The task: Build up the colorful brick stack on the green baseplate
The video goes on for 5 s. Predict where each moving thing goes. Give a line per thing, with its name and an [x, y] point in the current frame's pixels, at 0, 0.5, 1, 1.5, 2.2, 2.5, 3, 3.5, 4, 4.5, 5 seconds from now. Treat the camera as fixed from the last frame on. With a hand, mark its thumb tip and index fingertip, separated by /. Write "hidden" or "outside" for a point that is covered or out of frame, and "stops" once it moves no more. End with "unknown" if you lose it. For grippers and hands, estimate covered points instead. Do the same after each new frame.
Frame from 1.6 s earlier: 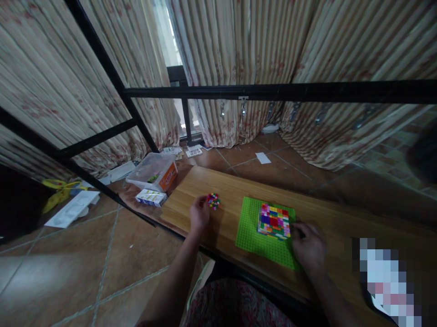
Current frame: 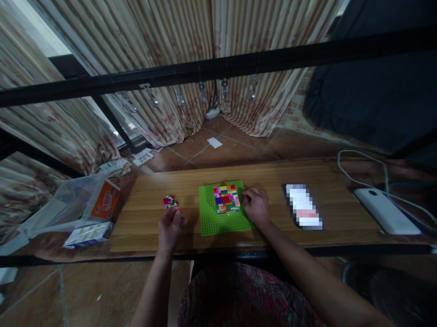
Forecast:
small orange-red brick: [179, 209] [196, 208] [210, 193] [217, 190] hidden hidden hidden hidden hidden hidden hidden
left hand: [183, 210]/[181, 210] [197, 207]/[197, 207] [214, 196]/[212, 195] [216, 189]/[220, 192] [215, 191]/[219, 194] [217, 189]/[218, 191] [218, 187]/[218, 190] [218, 190]/[217, 193] [206, 191]/[209, 191] [213, 193]/[216, 189] [214, 194]/[217, 189]
right hand: [246, 198]/[241, 197] [247, 198]/[241, 196] [246, 198]/[241, 196] [246, 197]/[241, 196] [246, 197]/[241, 196] [246, 197]/[241, 196] [246, 197]/[241, 196] [246, 197]/[241, 196] [250, 188]/[247, 186] [222, 187]/[222, 192] [219, 188]/[219, 192]

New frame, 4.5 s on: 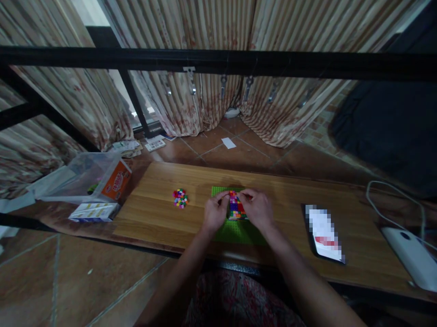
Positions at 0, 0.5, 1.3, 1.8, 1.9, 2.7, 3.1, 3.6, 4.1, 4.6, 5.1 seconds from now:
small yellow brick: hidden hidden hidden [226, 225] [228, 227] [245, 195] [237, 192] hidden hidden hidden hidden
left hand: [228, 197]/[231, 193] [229, 198]/[232, 193] [219, 198]/[224, 200] [210, 212]/[233, 218] [211, 214]/[234, 218] [241, 211]/[229, 188] [233, 203]/[228, 185] [237, 192]/[240, 190] [236, 193]/[240, 190] [230, 191]/[231, 190] [174, 215]/[176, 210]
right hand: [240, 193]/[238, 197] [236, 193]/[234, 197] [244, 199]/[240, 202] [229, 229]/[224, 223] [228, 231]/[224, 225] [249, 195]/[241, 190] [240, 193]/[233, 184] [239, 194]/[230, 185] [240, 193]/[233, 183] [267, 215]/[263, 210] [268, 227]/[264, 221]

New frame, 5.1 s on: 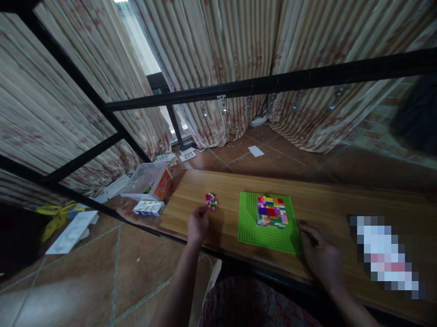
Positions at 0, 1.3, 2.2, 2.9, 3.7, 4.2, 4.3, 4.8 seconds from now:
left hand: [207, 214]/[208, 210] [242, 204]/[244, 207] [205, 210]/[208, 209] [203, 210]/[205, 207] [254, 257]/[246, 270] [269, 281]/[256, 290] [270, 278]/[258, 288] [259, 266]/[248, 279]
right hand: [303, 234]/[299, 228] [303, 233]/[296, 230] [255, 227]/[249, 223] [220, 204]/[218, 206] [253, 266]/[249, 265] [277, 273]/[273, 274] [291, 260]/[286, 257] [275, 200]/[272, 199]

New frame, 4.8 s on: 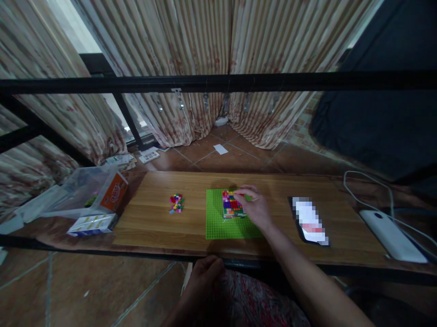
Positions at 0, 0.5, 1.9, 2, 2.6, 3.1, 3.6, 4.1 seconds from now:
small white brick: hidden hidden hidden hidden [224, 230] [232, 207] [238, 191] [229, 190]
left hand: [225, 260]/[217, 276] [218, 255]/[215, 272] [220, 248]/[221, 264] [220, 245]/[221, 259] [223, 230]/[226, 240] [225, 235]/[226, 250] [222, 239]/[224, 245] [210, 238]/[212, 247]
right hand: [236, 195]/[234, 194] [228, 194]/[229, 192] [227, 196]/[228, 191] [230, 195]/[231, 189] [228, 237]/[223, 232] [228, 243]/[222, 240] [238, 193]/[237, 192] [229, 193]/[229, 192]

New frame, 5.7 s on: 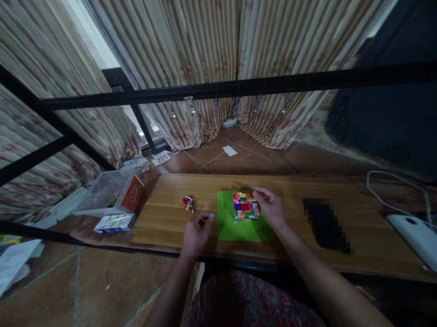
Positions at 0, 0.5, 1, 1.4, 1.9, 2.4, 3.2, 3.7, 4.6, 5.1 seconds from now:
pile of small colorful bricks: [189, 203] [189, 203] [189, 203] [189, 203] [189, 203] [189, 203] [189, 203] [189, 203] [190, 200] [197, 209]
small light blue brick: [212, 215] [191, 222] hidden hidden hidden hidden hidden hidden hidden hidden
left hand: [211, 217]/[212, 218] [191, 224]/[192, 225] [184, 213]/[185, 210] [182, 214]/[185, 208] [182, 212]/[184, 208] [181, 213]/[184, 210] [182, 213]/[185, 209] [182, 212]/[185, 210] [196, 202]/[188, 193] [211, 218]/[215, 210]
right hand: [252, 192]/[251, 189] [217, 227]/[211, 227] [192, 214]/[195, 214] [198, 219]/[195, 221] [249, 198]/[245, 197] [244, 197]/[240, 196] [246, 191]/[245, 189] [240, 192]/[239, 195] [248, 190]/[247, 188] [223, 224]/[216, 222]

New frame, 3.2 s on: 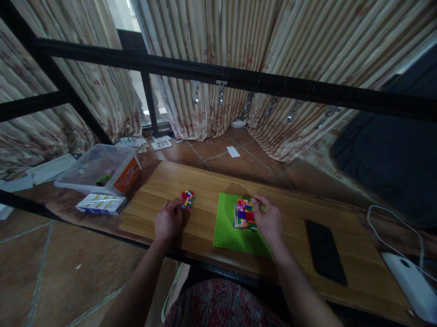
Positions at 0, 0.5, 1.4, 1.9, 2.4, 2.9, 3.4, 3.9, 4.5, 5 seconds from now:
pile of small colorful bricks: [188, 199] [188, 199] [189, 196] [194, 207] [200, 218] stops
small red brick: hidden hidden hidden hidden hidden hidden [200, 217] [200, 216] [257, 209] [250, 200]
left hand: [178, 208]/[182, 205] [178, 207]/[182, 205] [195, 200]/[189, 188] [210, 221]/[215, 212] [184, 214]/[189, 202] [185, 218]/[193, 206] [186, 217]/[194, 208] [186, 215]/[194, 208] [189, 213]/[194, 209] [189, 213]/[195, 209]
right hand: [253, 200]/[251, 197] [246, 200]/[243, 201] [257, 199]/[253, 197] [227, 232]/[218, 228] [205, 219]/[198, 218] [204, 220]/[201, 218] [200, 220]/[200, 218] [199, 218]/[199, 217] [254, 212]/[253, 209] [251, 205]/[248, 201]

